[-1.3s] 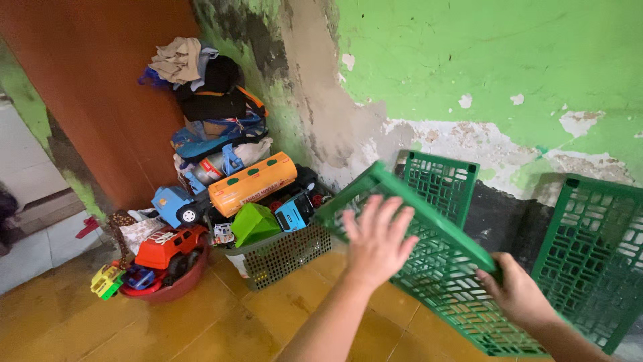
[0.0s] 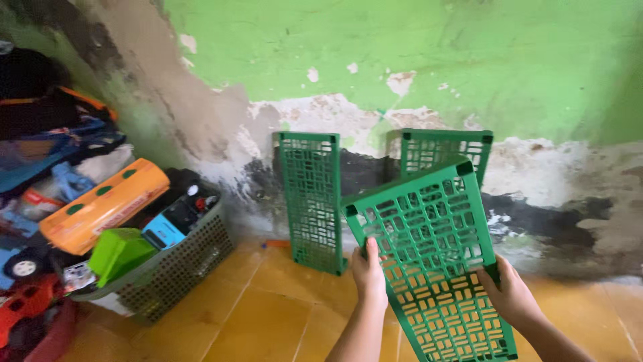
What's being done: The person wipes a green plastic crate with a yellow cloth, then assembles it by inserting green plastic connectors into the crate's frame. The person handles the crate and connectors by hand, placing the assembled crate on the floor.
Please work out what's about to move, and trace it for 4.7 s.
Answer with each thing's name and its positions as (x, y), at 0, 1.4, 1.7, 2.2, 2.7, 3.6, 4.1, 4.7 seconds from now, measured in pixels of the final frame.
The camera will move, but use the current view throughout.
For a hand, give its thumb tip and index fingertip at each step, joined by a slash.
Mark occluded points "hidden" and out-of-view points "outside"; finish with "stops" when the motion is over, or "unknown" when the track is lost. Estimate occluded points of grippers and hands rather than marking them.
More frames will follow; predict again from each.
green lattice shelf panel: (432, 266) (460, 338) (462, 341) (463, 337) (405, 337) (371, 351) (366, 346) (366, 346)
green lattice shelf panel with feet: (312, 203) (312, 203) (312, 203) (312, 203) (312, 203) (312, 203) (239, 211) (166, 237)
left hand: (370, 239)/(377, 245) (371, 312)/(362, 322) (367, 332)/(352, 317) (379, 313)/(376, 324) (330, 298)/(333, 308) (303, 349)/(285, 340) (297, 310)/(283, 312) (242, 248)/(272, 241)
right hand: (480, 274)/(488, 256) (462, 327)/(453, 300) (473, 338)/(466, 308) (443, 323)/(438, 297) (367, 300)/(373, 276) (351, 232)/(362, 219) (332, 250)/(338, 247) (371, 297)/(366, 277)

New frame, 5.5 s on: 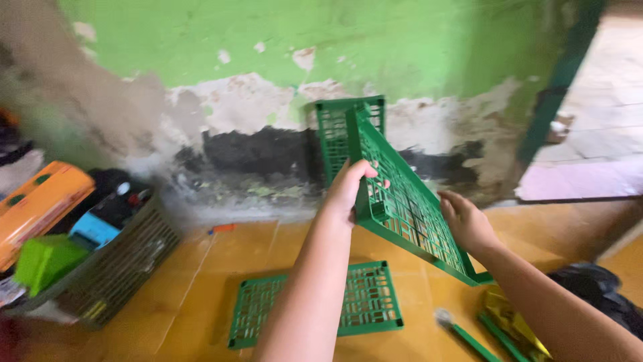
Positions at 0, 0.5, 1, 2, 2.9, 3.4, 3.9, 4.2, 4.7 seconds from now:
green lattice shelf panel with feet: (412, 206) outside outside (604, 197) (536, 201) (530, 199) (516, 195) (516, 193) (501, 217)
short green plastic connector: hidden hidden hidden outside outside outside outside (476, 306) (547, 205)
left hand: (371, 171)/(374, 163) (564, 204)/(594, 151) outside (567, 218)/(590, 180) (501, 188)/(499, 174) (490, 197)/(492, 175) (474, 193)/(483, 166) (468, 194)/(481, 166) (457, 206)/(475, 170)
right hand: (443, 206)/(443, 194) (603, 198)/(634, 183) outside (564, 205)/(527, 202) (487, 357)/(478, 350) outside outside (468, 321)/(470, 309) (532, 218)/(545, 199)

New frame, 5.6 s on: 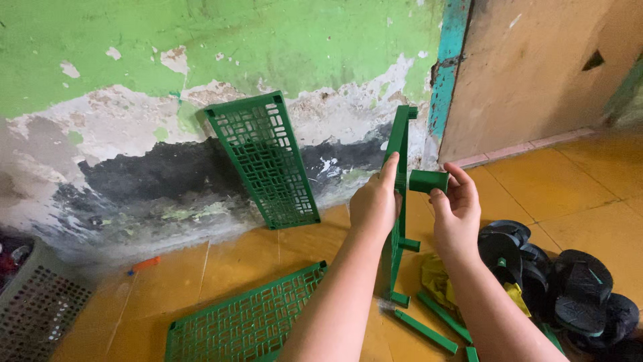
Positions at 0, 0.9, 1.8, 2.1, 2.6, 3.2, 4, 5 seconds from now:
green lattice shelf panel with feet: (397, 206) (401, 208) (389, 212) (392, 217) (398, 216) (392, 223) (379, 230) (397, 205)
short green plastic connector: (429, 182) (420, 183) (414, 191) (420, 197) (432, 193) (421, 213) (405, 219) (437, 196)
short green plastic connector: (472, 355) (472, 355) (472, 355) (472, 355) (472, 355) (472, 355) (472, 355) (455, 284)
left hand: (392, 196)/(393, 153) (397, 195)/(384, 159) (401, 166)/(383, 149) (413, 170)/(398, 146) (414, 158)/(402, 149) (402, 216)/(397, 177) (387, 217)/(379, 186) (399, 217)/(388, 178)
right hand: (435, 191)/(446, 166) (424, 195)/(434, 169) (447, 188)/(443, 165) (514, 131)/(500, 114) (452, 143)/(440, 138) (425, 179)/(417, 172) (434, 219)/(426, 216) outside/(463, 360)

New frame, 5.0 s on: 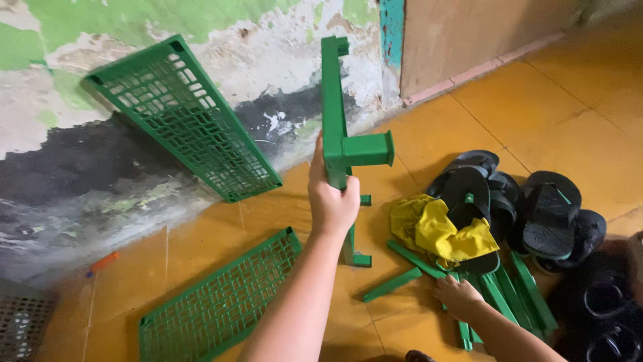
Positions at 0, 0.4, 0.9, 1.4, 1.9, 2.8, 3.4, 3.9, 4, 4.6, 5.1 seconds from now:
green lattice shelf panel with feet: (340, 161) (332, 177) (318, 225) (317, 214) (301, 217) (303, 225) (307, 227) (307, 225) (305, 220) (317, 233) (326, 242)
short green plastic connector: (368, 150) (345, 164) (326, 203) (314, 204) (318, 248) (326, 259) (336, 263) (338, 259) (330, 253) (349, 273) (365, 282)
short green plastic connector: (415, 230) (409, 208) (384, 130) (370, 145) (353, 134) (318, 134) (310, 136) (305, 136) (298, 129) (329, 146) (329, 157)
left hand: (345, 174)/(323, 131) (326, 178)/(300, 136) (321, 218)/(290, 162) (307, 120)/(277, 94) (299, 159)/(280, 107) (309, 149)/(298, 110) (319, 149)/(307, 107) (316, 147)/(293, 108) (313, 147)/(291, 110) (334, 157)/(310, 117) (340, 164)/(313, 125)
right hand: (453, 315)/(436, 292) (414, 217)/(416, 196) (416, 122)/(401, 111) (401, 126)/(386, 115) (381, 128)/(378, 110) (351, 135)/(360, 101) (344, 140)/(363, 99) (341, 142)/(355, 97) (361, 121)/(362, 89) (392, 64)/(374, 55) (394, 64)/(368, 61)

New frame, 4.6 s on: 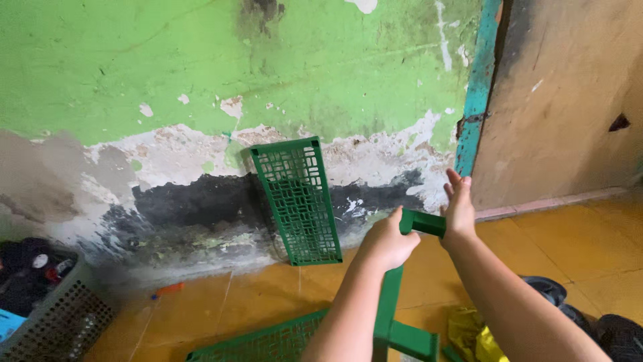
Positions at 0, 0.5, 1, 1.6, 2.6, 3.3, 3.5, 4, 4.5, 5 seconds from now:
green lattice shelf panel: (263, 342) (263, 342) (263, 342) (263, 342) (263, 342) (263, 342) (263, 342) (263, 342) (248, 337) (206, 355)
green lattice shelf panel with feet: (389, 297) (395, 307) (368, 290) (376, 231) (381, 195) (368, 226) (359, 233) (401, 250) (421, 279) (398, 295)
short green plastic connector: (414, 341) (427, 354) (400, 317) (431, 254) hidden (484, 264) (470, 271) (512, 271) (526, 285) (492, 296)
short green plastic connector: (429, 223) (432, 228) (382, 211) (355, 144) hidden hidden hidden hidden hidden hidden
left hand: (417, 236)/(398, 203) (420, 242)/(399, 210) (377, 224)/(363, 208) (353, 160)/(321, 147) (224, 271)/(235, 261) (233, 271)/(242, 267) (234, 272)/(243, 268) (346, 326)/(334, 309) (338, 353)/(337, 347) (301, 330)/(301, 340)
right hand: (467, 180)/(450, 171) (470, 180)/(446, 174) (423, 276)/(410, 256) (394, 296)/(398, 276) (482, 236)/(455, 223) (436, 247)/(424, 246) (429, 252)/(421, 252) (458, 262)/(458, 262) (475, 279)/(479, 275) (444, 298)/(451, 294)

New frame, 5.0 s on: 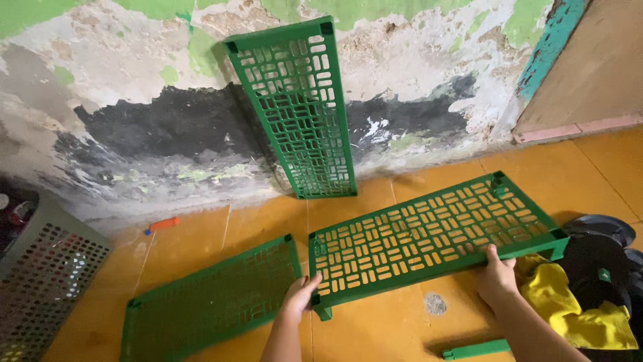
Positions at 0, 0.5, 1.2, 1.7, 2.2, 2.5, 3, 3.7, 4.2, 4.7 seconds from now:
green lattice shelf panel with feet: (427, 236) (405, 241) (409, 242) (416, 241) (415, 247) stops
short green plastic connector: (558, 249) (524, 267) hidden hidden hidden hidden hidden hidden hidden hidden
long green plastic post: (476, 349) (476, 349) (476, 349) (454, 341) (362, 272) (319, 282) (298, 284) (303, 285) (308, 286) hidden
left hand: (316, 273)/(316, 280) (309, 268)/(294, 264) (327, 281)/(309, 262) (327, 248)/(318, 226) (318, 272)/(311, 247) (335, 280)/(327, 256) (318, 279)/(308, 269) (322, 284)/(314, 268) (317, 289)/(307, 263) (339, 252)/(317, 233)
right hand: (487, 246)/(496, 241) (462, 258)/(454, 264) (480, 335)/(478, 322) (475, 334)/(468, 325) (383, 269)/(381, 244) (334, 274)/(330, 247) (347, 267)/(344, 237) (357, 263)/(354, 237) (359, 262)/(357, 236) (382, 251)/(380, 226)

